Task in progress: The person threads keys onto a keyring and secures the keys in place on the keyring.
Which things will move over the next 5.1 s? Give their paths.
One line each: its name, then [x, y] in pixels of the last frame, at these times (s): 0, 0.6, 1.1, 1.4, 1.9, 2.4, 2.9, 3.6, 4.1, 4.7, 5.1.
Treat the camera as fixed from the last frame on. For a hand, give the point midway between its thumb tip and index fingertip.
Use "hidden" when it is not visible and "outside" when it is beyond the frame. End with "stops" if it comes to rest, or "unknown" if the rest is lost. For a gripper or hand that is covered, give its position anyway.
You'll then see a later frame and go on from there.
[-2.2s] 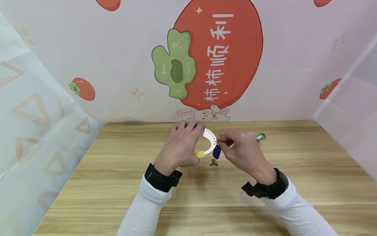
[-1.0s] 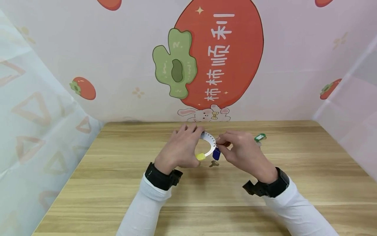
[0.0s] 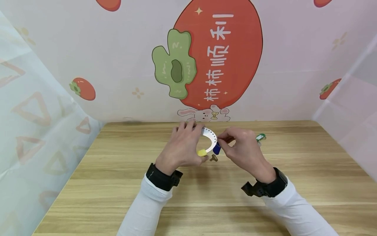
left hand: [203, 143] [203, 135] [203, 135] [203, 136] [203, 136] [201, 141] [201, 140] [203, 138] stops

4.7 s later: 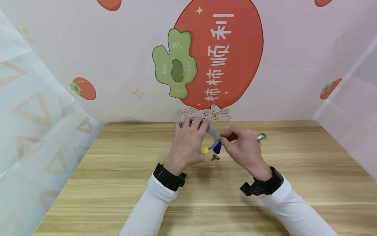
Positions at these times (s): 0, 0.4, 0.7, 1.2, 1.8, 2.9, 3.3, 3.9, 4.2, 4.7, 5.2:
key with blue tag: [217, 150] [215, 152] [213, 152] [215, 154] [214, 155] [215, 155] [214, 152] [214, 156] stops
left hand: [204, 138] [204, 138] [203, 138] [203, 138] [203, 139] [203, 140] [202, 141] [202, 141] [206, 146] stops
right hand: [219, 137] [217, 139] [214, 140] [217, 141] [215, 142] [217, 142] [216, 143] [216, 143] [216, 148] [214, 152] [215, 154]

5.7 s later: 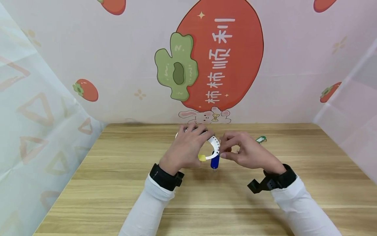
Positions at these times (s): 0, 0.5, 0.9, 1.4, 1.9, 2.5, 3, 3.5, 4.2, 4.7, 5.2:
perforated metal keyring with yellow grip: [199, 144] [198, 147] [197, 146] [197, 146] [198, 145] [197, 137] [198, 132] stops
key with blue tag: [215, 162] [216, 164] [218, 160] [219, 159] [219, 158] [211, 148] [213, 144] [216, 145] [216, 151] [218, 143] [213, 146]
left hand: [206, 149] [204, 151] [206, 153] [206, 153] [204, 149] [203, 139] [205, 133] stops
right hand: [218, 158] [217, 153] [217, 148] [216, 148] [217, 148] [218, 144] [219, 136] [217, 136] [218, 139] [214, 137] [217, 137]

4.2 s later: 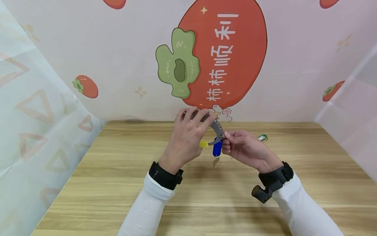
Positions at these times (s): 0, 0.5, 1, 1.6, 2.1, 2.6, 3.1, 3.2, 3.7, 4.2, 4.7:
key with blue tag: [217, 149] [220, 141] [214, 145] [219, 142] [217, 143] [221, 140] [222, 141] [223, 140] [228, 145] [223, 145] [218, 143]
left hand: [205, 129] [205, 131] [206, 131] [206, 132] [206, 129] [207, 132] [208, 133] [209, 133] [213, 137] stops

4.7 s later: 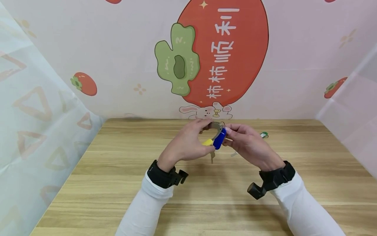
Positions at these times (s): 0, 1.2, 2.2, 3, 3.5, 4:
perforated metal keyring with yellow grip: [204, 132] [200, 133] [200, 131] [198, 128] [194, 129] [194, 129]
left hand: [213, 134] [208, 136] [205, 132] [205, 128] [202, 129] [201, 130]

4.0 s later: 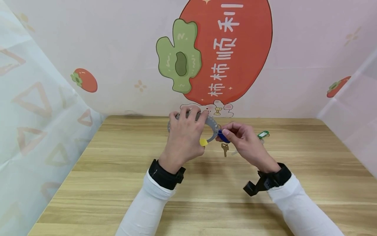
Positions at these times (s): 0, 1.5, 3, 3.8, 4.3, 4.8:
perforated metal keyring with yellow grip: [195, 128] [202, 136] [200, 136] stops
key with blue tag: [224, 138] [224, 134] [215, 148] [219, 149] [219, 149] [216, 148]
left hand: [203, 129] [206, 139] stops
right hand: [219, 132] [219, 135] [217, 138] [219, 138] [219, 139] [217, 140]

